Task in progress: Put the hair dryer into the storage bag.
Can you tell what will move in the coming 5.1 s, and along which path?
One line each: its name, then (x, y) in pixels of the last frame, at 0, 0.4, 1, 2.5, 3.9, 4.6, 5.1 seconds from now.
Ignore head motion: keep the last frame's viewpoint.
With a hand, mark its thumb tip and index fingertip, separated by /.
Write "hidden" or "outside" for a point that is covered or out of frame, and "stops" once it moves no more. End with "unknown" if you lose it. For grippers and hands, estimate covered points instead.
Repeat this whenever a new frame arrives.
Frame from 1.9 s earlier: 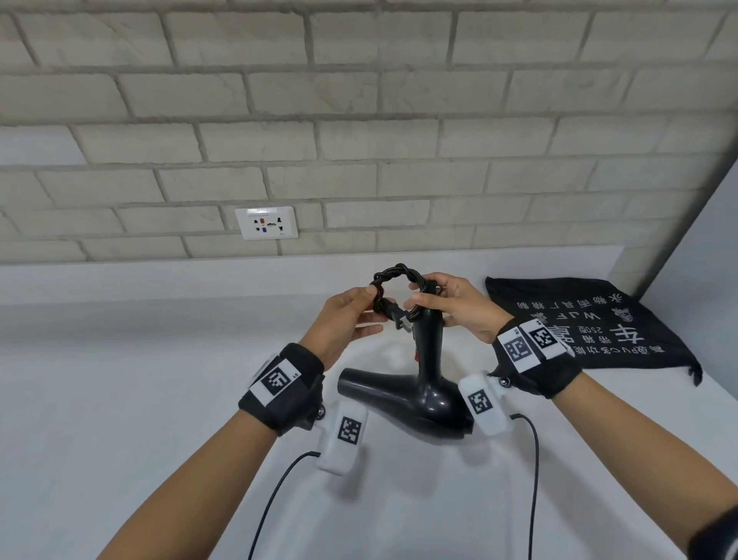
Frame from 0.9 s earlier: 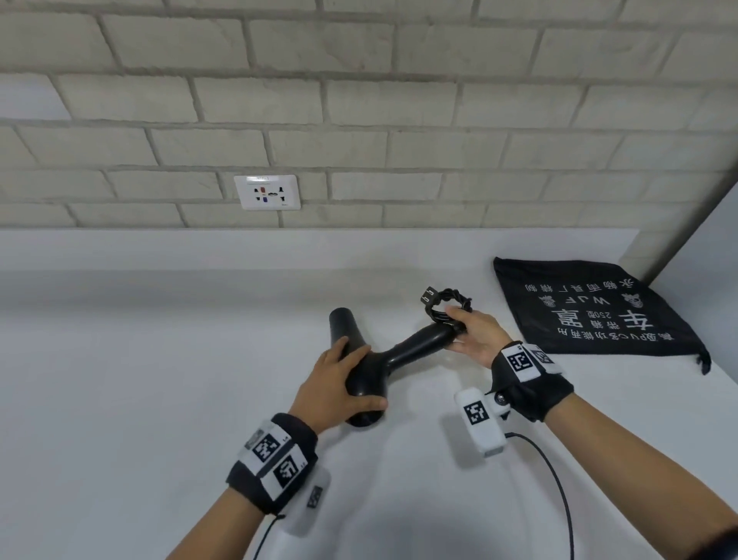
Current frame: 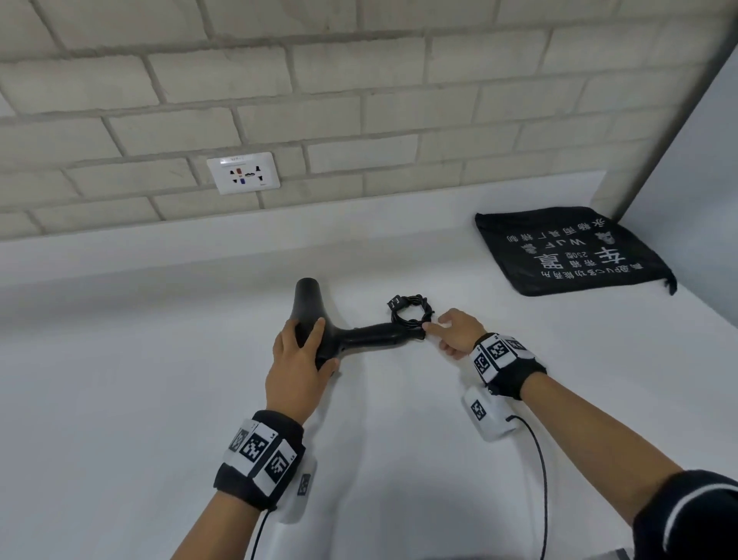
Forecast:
black hair dryer: (334, 338) (329, 339) (340, 320) stops
black storage bag with white print: (571, 251) (571, 251) (587, 244) (576, 290) (573, 281) (588, 311) (578, 249)
left hand: (335, 356)/(319, 316) (410, 348)/(399, 319) (552, 293)/(534, 269) (594, 346)/(596, 351) (454, 273)/(455, 276) (502, 308)/(517, 307) (501, 237)/(504, 203)
right hand: (423, 323)/(439, 321) (494, 328)/(501, 332) (674, 281)/(681, 277) (613, 361)/(598, 345) (670, 321)/(670, 324) (668, 354)/(659, 324) (648, 301)/(662, 246)

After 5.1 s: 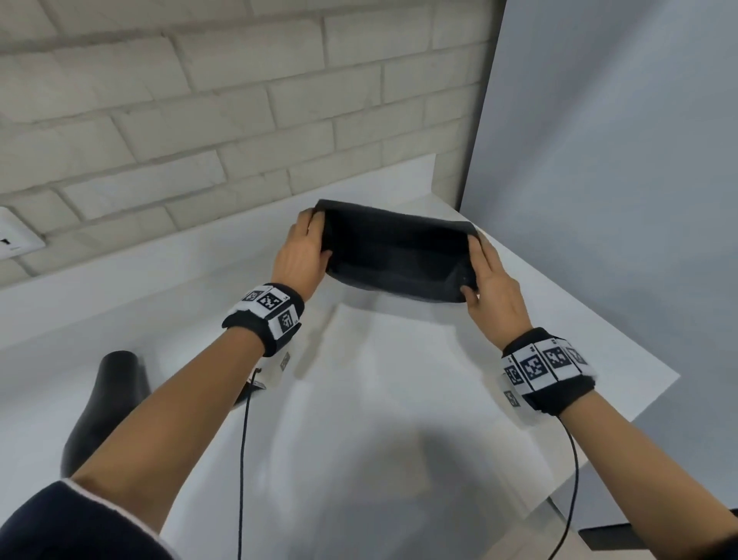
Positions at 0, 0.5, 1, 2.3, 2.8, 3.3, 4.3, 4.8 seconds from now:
black hair dryer: (110, 404) (110, 404) (148, 435) (252, 429) (235, 434) (336, 421) (437, 362) (469, 365)
black storage bag with white print: (398, 252) (390, 285) (377, 286) (388, 294) (386, 295) (389, 297) stops
left hand: (326, 253)/(321, 216) (314, 298)/(313, 277) (223, 411)/(247, 358) (276, 356)/(285, 317) (282, 434)/(280, 358) (324, 426)/(315, 391) (439, 377)/(419, 339) (434, 390)/(442, 288)
right hand: (468, 291)/(467, 235) (423, 336)/(423, 267) (397, 339)/(405, 275) (413, 363)/(407, 296) (412, 369)/(407, 301) (434, 362)/(425, 299) (459, 353)/(448, 300) (470, 356)/(456, 310)

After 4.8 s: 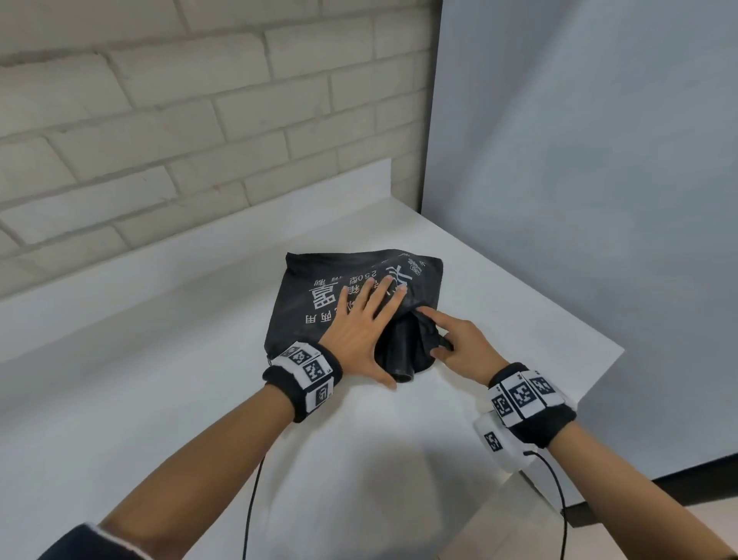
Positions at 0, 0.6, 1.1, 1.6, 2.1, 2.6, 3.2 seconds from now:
black hair dryer: (401, 352) (414, 332) hidden hidden hidden hidden hidden
black storage bag with white print: (352, 300) (357, 290) (357, 298) (355, 308) (353, 311) (356, 313) (339, 323)
left hand: (398, 386)/(398, 286) (398, 342)/(383, 295) (273, 343)/(279, 339) (293, 374)/(288, 372) (302, 377)/(301, 382) (315, 376)/(307, 374) (283, 386)/(283, 379)
right hand: (431, 350)/(414, 306) (457, 337)/(430, 316) (419, 347)/(420, 334) (354, 367)/(360, 365) (305, 401)/(316, 385) (323, 390)/(323, 397) (376, 376)/(381, 389)

